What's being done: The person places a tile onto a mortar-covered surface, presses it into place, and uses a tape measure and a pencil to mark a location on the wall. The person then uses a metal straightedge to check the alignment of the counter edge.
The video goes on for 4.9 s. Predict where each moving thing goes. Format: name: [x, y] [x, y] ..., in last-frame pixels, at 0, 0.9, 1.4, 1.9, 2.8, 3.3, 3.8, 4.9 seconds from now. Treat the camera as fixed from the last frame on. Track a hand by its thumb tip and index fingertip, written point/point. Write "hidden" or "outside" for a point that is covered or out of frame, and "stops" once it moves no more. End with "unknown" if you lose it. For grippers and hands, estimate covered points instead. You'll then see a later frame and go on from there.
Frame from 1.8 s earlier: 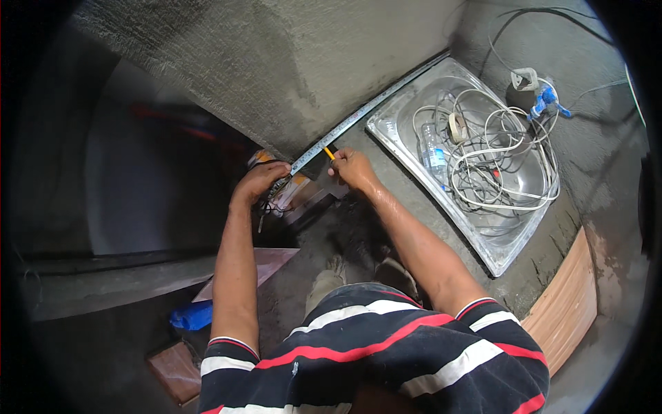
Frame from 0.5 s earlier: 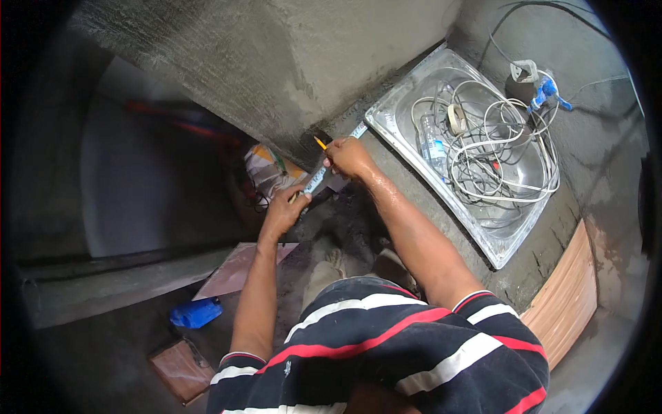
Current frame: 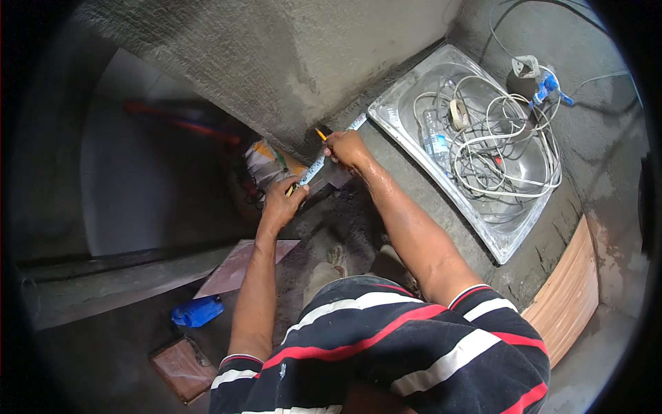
yellow and black tape measure: [294, 190] [281, 182] [296, 258] [441, 191] [508, 167] hidden hidden hidden
yellow pencil: [322, 136] [358, 145] [342, 196] [455, 195] [523, 173] hidden hidden hidden
left hand: [307, 188]/[300, 181] [297, 184]/[285, 169] [297, 250]/[292, 228] [429, 172]/[438, 168] [295, 285]/[294, 276] [290, 342]/[293, 340] [318, 356]/[319, 353] [267, 381]/[272, 378]
right hand: [327, 142]/[324, 147] [347, 117]/[343, 122] [330, 197]/[336, 207] [431, 215]/[455, 174] [511, 148]/[517, 147] [257, 280]/[257, 268] [222, 317]/[222, 309] [171, 349]/[171, 347]

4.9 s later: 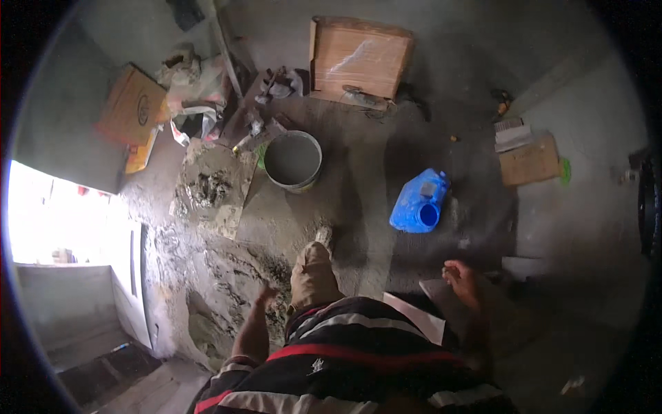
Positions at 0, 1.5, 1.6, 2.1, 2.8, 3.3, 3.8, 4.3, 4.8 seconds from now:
long metal straightedge: [224, 50] [224, 50] [224, 50] outside [166, 28] [246, 157] [305, 232] [243, 311] [254, 399]
left hand: [282, 289]/[280, 285] [251, 47]/[250, 49] [243, 27]/[242, 28] [212, 0]/outside outside [235, 86]/[229, 104] [344, 303]/[336, 303] [366, 394]/[363, 394] outside
right hand: [444, 269]/[444, 264] [387, 36]/[387, 41] [380, 33]/[381, 37] [378, 42]/[382, 46] [333, 35]/[335, 38] [268, 41]/[267, 69] [233, 104]/[230, 117] [143, 189]/[144, 200] [134, 355]/[142, 361]

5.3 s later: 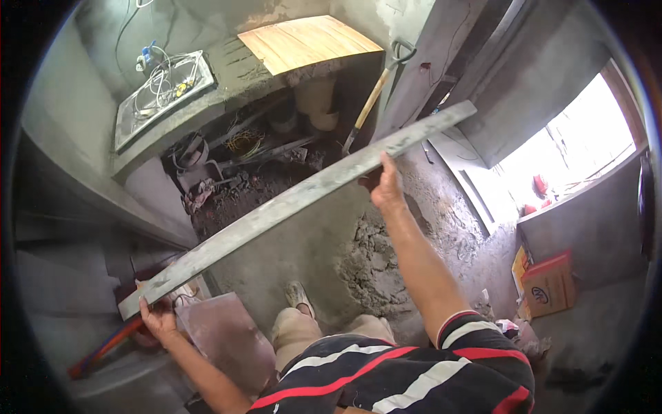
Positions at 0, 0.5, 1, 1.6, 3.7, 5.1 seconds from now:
long metal straightedge: [305, 193] [227, 135] [211, 106] [231, 108] [196, 95] [246, 97]
left hand: [140, 301]/[145, 293] [117, 238]/[121, 232] [134, 181]/[135, 181] [122, 201]/[120, 195] [124, 191]/[126, 191] [126, 186]/[136, 193]
right hand: [380, 152]/[368, 152] [299, 95]/[293, 97] [294, 80]/[290, 86] [284, 86]/[282, 92] [296, 81]/[290, 86] [286, 82]/[283, 88]

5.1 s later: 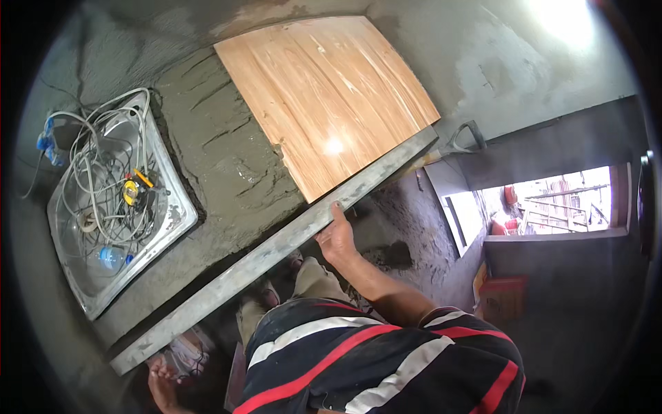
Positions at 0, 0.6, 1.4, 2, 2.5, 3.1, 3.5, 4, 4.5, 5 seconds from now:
long metal straightedge: [279, 246] [323, 259] [294, 296] [284, 314] outside [98, 356] [91, 342] stops
large wood-grain tile: [326, 98] [326, 98] [326, 98] [326, 98] [326, 98] [326, 98] [326, 98] [326, 98] [337, 98] [343, 93]
left hand: [148, 372]/[155, 362] [240, 321]/[223, 292] [227, 313]/[213, 288] [259, 318]/[251, 292] [218, 309]/[196, 304] [178, 314]/[162, 316] [183, 318]/[162, 321] [189, 182]/[186, 182] [216, 52]/[210, 48] [225, 47]/[220, 41]
right hand: [335, 204]/[323, 200] [333, 203]/[320, 202] [339, 206]/[326, 204] [410, 225]/[392, 210] [196, 327]/[183, 316] [195, 331]/[189, 315] [342, 216]/[334, 215] [416, 143]/[413, 146] [411, 133]/[406, 138] [412, 129]/[406, 139]

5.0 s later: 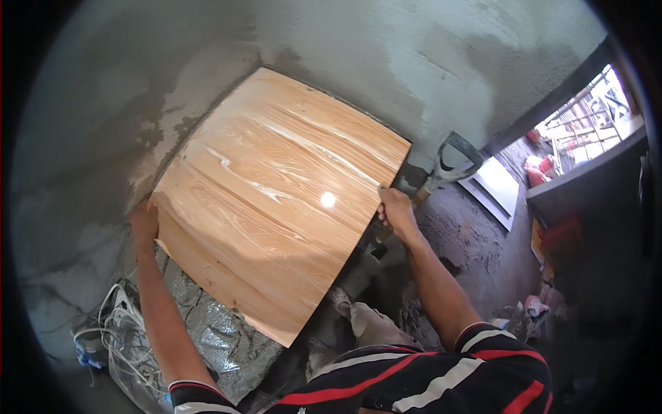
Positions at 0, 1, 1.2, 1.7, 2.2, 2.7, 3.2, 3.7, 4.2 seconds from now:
large wood-grain tile: [277, 197] [272, 199] [281, 197] [248, 235] stops
left hand: [153, 205]/[148, 197] [152, 209]/[145, 204] [160, 207]/[153, 201] [206, 267]/[192, 255] outside outside outside outside outside
right hand: [382, 188]/[381, 202] [382, 187]/[382, 202] [388, 187]/[388, 202] [388, 218]/[390, 235] [373, 317]/[376, 311] outside/[264, 411] [294, 413]/[281, 400] [325, 367]/[322, 357] [318, 350]/[310, 336]

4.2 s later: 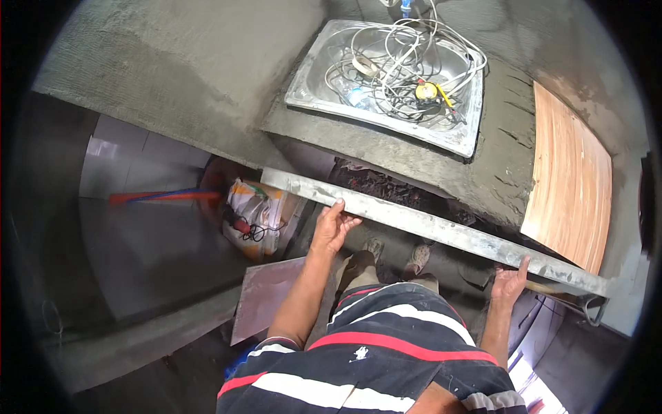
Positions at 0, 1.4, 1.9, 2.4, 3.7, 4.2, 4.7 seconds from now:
long metal straightedge: [429, 227] [533, 233] [543, 226] [540, 215] [534, 227] [521, 188] [465, 124]
left hand: [341, 200]/[348, 200] [319, 173]/[321, 172] [317, 173]/[319, 173] [308, 176]/[312, 175] [302, 180]/[305, 176] [300, 184]/[306, 182] [314, 171]/[316, 168]
right hand: [529, 258]/[524, 248] [508, 247]/[498, 244] [508, 241]/[499, 239] [506, 244]/[497, 242] [505, 245]/[495, 243] [506, 253]/[499, 253] [513, 246]/[505, 240]

